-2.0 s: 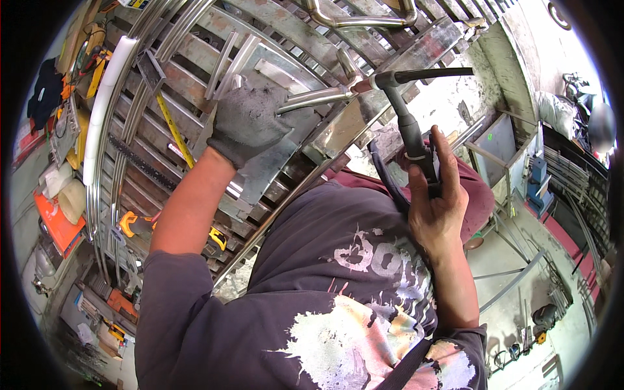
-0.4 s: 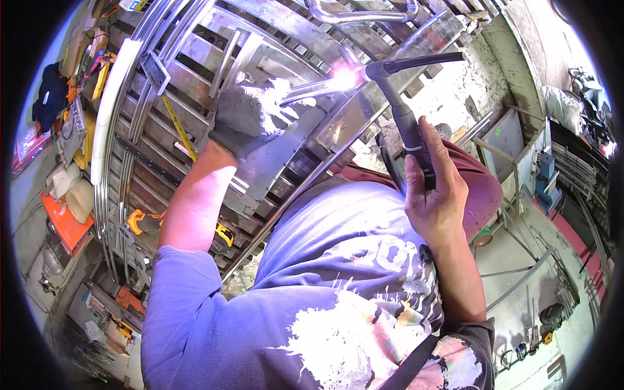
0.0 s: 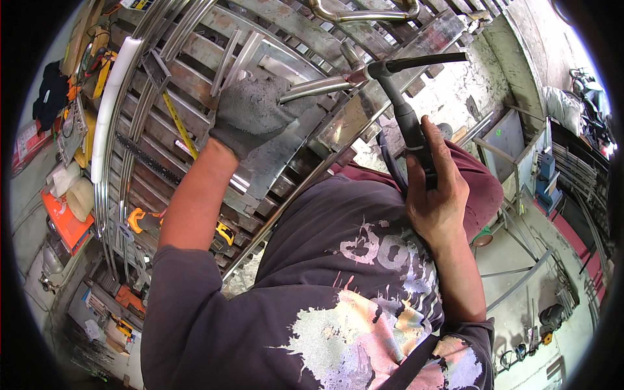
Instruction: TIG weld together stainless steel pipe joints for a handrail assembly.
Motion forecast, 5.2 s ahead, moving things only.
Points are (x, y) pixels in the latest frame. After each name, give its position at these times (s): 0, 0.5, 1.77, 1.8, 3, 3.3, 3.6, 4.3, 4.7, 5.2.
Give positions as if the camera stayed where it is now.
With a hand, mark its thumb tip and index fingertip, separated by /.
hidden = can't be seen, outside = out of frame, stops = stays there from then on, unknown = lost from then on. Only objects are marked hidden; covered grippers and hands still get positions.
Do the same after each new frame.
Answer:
black TIG welding torch: (403, 113) (402, 114) (402, 117) (402, 117) (418, 99) (418, 88) (422, 81) (407, 80) (399, 78) (399, 79)
U-shaped stainless steel pipe handle: (288, 95) (286, 94) (287, 92) (286, 92) (286, 76) (290, 75) (290, 68) (289, 67) stops
left hand: (300, 106)/(285, 86) (297, 106)/(284, 87) (295, 103)/(281, 94) (297, 102)/(281, 93) (309, 90)/(289, 76) (306, 85)/(284, 83) (298, 77)/(283, 70) (293, 77)/(284, 73) (288, 76)/(288, 66) (267, 80)/(292, 63)
right hand: (415, 159)/(429, 118) (415, 159)/(429, 119) (415, 167)/(428, 124) (415, 166)/(428, 123) (428, 151)/(453, 110) (429, 144)/(451, 102) (432, 134)/(453, 92) (420, 130)/(438, 87) (416, 128)/(434, 82) (412, 135)/(431, 86)

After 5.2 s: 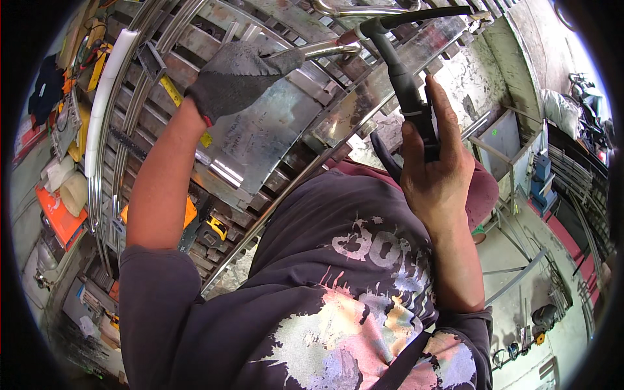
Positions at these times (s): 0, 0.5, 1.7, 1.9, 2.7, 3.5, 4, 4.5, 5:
black TIG welding torch: (399, 73) (399, 74) (399, 76) (399, 76) (402, 73) (391, 55) stops
U-shaped stainless steel pipe handle: (286, 56) (285, 55) (285, 53) (284, 52) (282, 49) (281, 33) stops
left hand: (264, 72)/(290, 56) (260, 73)/(292, 57) (256, 71)/(280, 58) (262, 72)/(286, 57) (261, 67)/(276, 57) (285, 48)/(264, 50) (267, 50)/(272, 45) (267, 51)/(271, 46) (261, 45)/(287, 35)
right hand: (409, 130)/(431, 81) (409, 130)/(430, 81) (410, 131)/(430, 85) (408, 132)/(429, 84) (410, 128)/(438, 81) (400, 102)/(420, 61) stops

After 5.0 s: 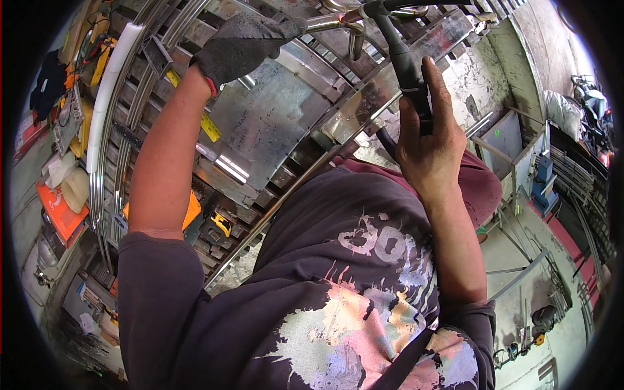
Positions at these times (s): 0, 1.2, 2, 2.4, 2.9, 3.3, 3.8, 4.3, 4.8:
black TIG welding torch: (400, 55) (480, 93) (511, 176) (506, 170) stops
U-shaped stainless steel pipe handle: (290, 28) (291, 31) (309, 38) (395, 38) (360, 5) outside (465, 57) (445, 77) (400, 53)
left hand: (267, 42)/(294, 32) (272, 48)/(281, 43) (296, 73)/(298, 72) (354, 58)/(394, 113) outside/(419, 51) outside (454, 105)/(443, 84) (448, 107)/(463, 40) (425, 78)/(441, 7)
right hand: (408, 101)/(429, 61) (472, 128)/(510, 114) (498, 185)/(501, 183) (495, 177)/(501, 175) (494, 172)/(498, 169) (496, 172)/(499, 170) (491, 172)/(494, 170) stops

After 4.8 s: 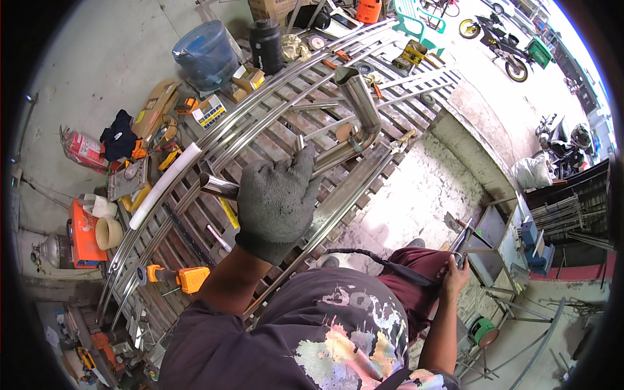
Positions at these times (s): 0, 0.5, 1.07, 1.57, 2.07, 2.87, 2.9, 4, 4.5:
black TIG welding torch: (461, 242) (462, 237) (440, 148) (415, 93) (403, 99) (411, 110) (411, 111) (406, 105) (406, 105)
U-shaped stainless steel pipe handle: (302, 169) (303, 167) (242, 194) (240, 215) (262, 199) (216, 186) (216, 188) (323, 164) (321, 169)
U-shaped stainless steel pipe handle: (327, 154) (327, 154) (327, 154) (327, 154) (327, 154) (327, 154) (327, 154) (327, 154) (330, 168)
left hand: (314, 176)/(310, 150) (308, 188)/(308, 190) (247, 210)/(251, 211) (250, 242)/(244, 227) (265, 211)/(260, 205) (215, 196)/(216, 178) (214, 196)/(215, 178) (328, 169)/(323, 166) (330, 179)/(323, 167)
right hand: (452, 255)/(458, 253) (447, 247)/(456, 243) (438, 169)/(452, 158) (421, 113)/(423, 97) (411, 117)/(410, 106) (418, 132)/(422, 115) (419, 134)/(422, 117) (431, 170)/(434, 154) (444, 206)/(450, 192)

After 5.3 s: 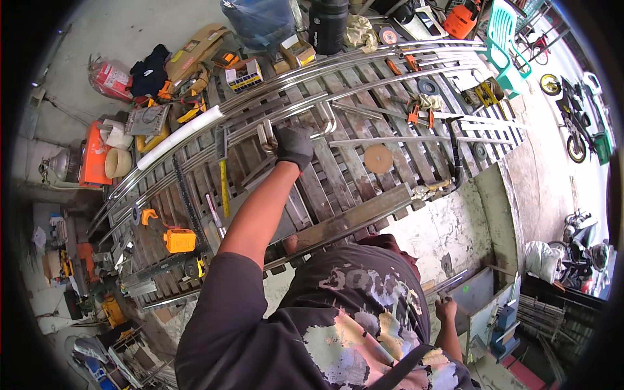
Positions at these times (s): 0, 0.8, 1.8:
U-shaped stainless steel pipe handle: (296, 140) (308, 146) (308, 146)
left hand: (309, 141)/(308, 138) (341, 211)/(314, 181) (414, 202)/(393, 194)
right hand: (436, 300)/(446, 296) (450, 251)/(454, 242) (460, 76)/(456, 64)

